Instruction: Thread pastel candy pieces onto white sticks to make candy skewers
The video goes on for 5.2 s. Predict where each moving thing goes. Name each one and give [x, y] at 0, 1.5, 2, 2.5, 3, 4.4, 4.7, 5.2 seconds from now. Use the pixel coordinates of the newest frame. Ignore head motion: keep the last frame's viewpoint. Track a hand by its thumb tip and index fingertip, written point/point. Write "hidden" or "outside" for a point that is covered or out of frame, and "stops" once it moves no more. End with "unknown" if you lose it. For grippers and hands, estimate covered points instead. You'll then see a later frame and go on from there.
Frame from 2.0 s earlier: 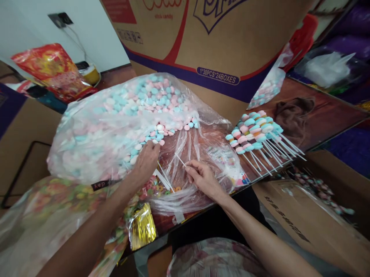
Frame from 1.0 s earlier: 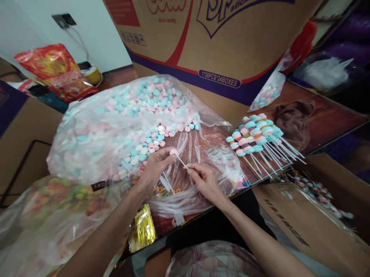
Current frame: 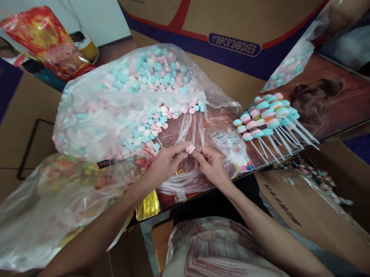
white skewer stick: [193, 151] [191, 156] [186, 158] [189, 159] [194, 159] [191, 159] stops
pink marshmallow: [190, 148] [188, 154] [184, 155] [187, 157] [193, 157] [190, 157] stops
orange candy ring: hidden [174, 156] [174, 150] [182, 153] [189, 154] [185, 154] stops
bunch of white sticks: [168, 161] [168, 161] [168, 161] [168, 161] [168, 161] [168, 161] [162, 166] [165, 150]
left hand: [187, 154]/[194, 148] [178, 159]/[175, 157] [180, 151]/[176, 146] [184, 151]/[173, 148] [178, 150]/[178, 151] [167, 153]/[161, 145] [166, 150]/[167, 137] [166, 148]/[169, 140]
right hand: [194, 152]/[196, 161] [195, 161]/[188, 160] [192, 161]/[190, 167] [194, 161]/[196, 170] [195, 159]/[199, 169] [193, 161]/[196, 169] stops

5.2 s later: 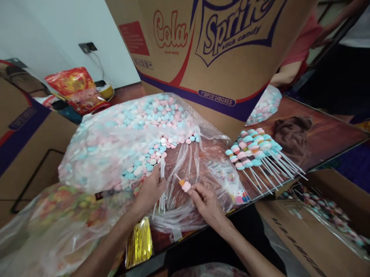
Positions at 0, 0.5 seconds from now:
white skewer stick: [188, 189] [195, 182]
pink marshmallow: [186, 186] [193, 179]
orange candy ring: [182, 182] [191, 174]
bunch of white sticks: [162, 186] [175, 185]
left hand: [165, 178]/[168, 169] [180, 177]/[182, 170]
right hand: [190, 189]/[193, 200] [196, 185]/[194, 187]

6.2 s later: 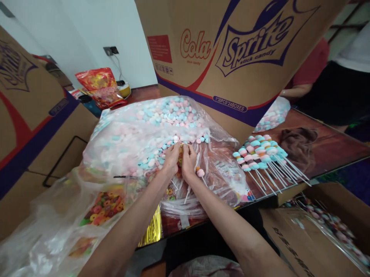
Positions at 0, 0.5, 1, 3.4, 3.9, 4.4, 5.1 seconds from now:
plastic bag of colorful candy rings: [81, 219] [81, 219] [66, 236] hidden [79, 220] [99, 209] [67, 246]
right hand: [186, 145]/[181, 146] [187, 137]/[183, 143] [113, 220]/[98, 234] unknown

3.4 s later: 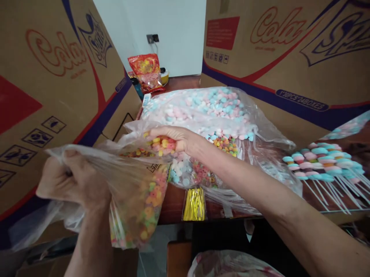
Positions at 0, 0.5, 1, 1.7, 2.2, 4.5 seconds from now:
white skewer stick: [252, 182] [252, 182] [252, 182] [252, 182] [252, 182] [252, 171]
plastic bag of colorful candy rings: hidden [132, 181] [142, 175] [136, 195] [131, 197] [141, 161]

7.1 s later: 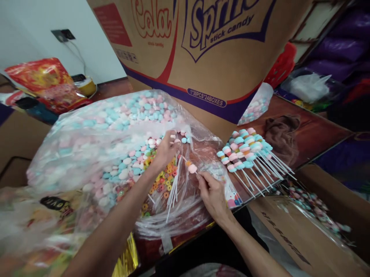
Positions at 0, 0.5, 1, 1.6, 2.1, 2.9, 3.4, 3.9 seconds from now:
white skewer stick: [195, 172] [188, 181] [187, 182] [186, 181] [194, 175] [197, 174] [198, 175] [199, 177]
pink marshmallow: [193, 168] [185, 177] [184, 179] [184, 178] [192, 173] [194, 171] [195, 172] [197, 173]
orange candy ring: [188, 163] [180, 173] [179, 174] [180, 175] [189, 169] [191, 167] stops
pale pink marshmallow: [173, 138] [169, 164] [169, 166] [177, 171] [187, 165] [188, 164] stops
left hand: [180, 143]/[181, 137] [171, 162]/[172, 160] [171, 165]/[171, 161] [177, 171]/[179, 166] [183, 166]/[189, 162] [176, 148]/[175, 154] [186, 148]/[183, 162] unknown
right hand: [200, 176]/[195, 179] [192, 185]/[187, 183] [191, 186]/[186, 186] [190, 184]/[189, 191] [196, 177]/[195, 185] [200, 176]/[198, 182] unknown

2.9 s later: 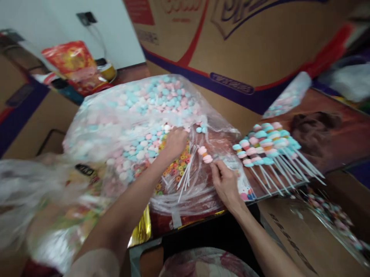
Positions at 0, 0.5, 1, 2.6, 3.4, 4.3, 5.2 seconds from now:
white skewer stick: [210, 162] [211, 163] [212, 165] [207, 171] [207, 167] [216, 160] [219, 158]
pink marshmallow: [208, 158] [209, 160] [210, 161] [204, 167] [205, 165] [215, 156] [217, 155]
orange candy ring: [205, 155] [206, 155] [208, 156] [201, 162] [204, 161] [213, 152] [216, 150]
pale pink marshmallow: [202, 151] [204, 151] [205, 152] [198, 158] [202, 159] [212, 147] [214, 146]
dark green candy ring: hidden hidden hidden hidden [200, 156] [210, 143] [213, 141]
left hand: [191, 135]/[190, 140] [201, 136]/[196, 149] unknown

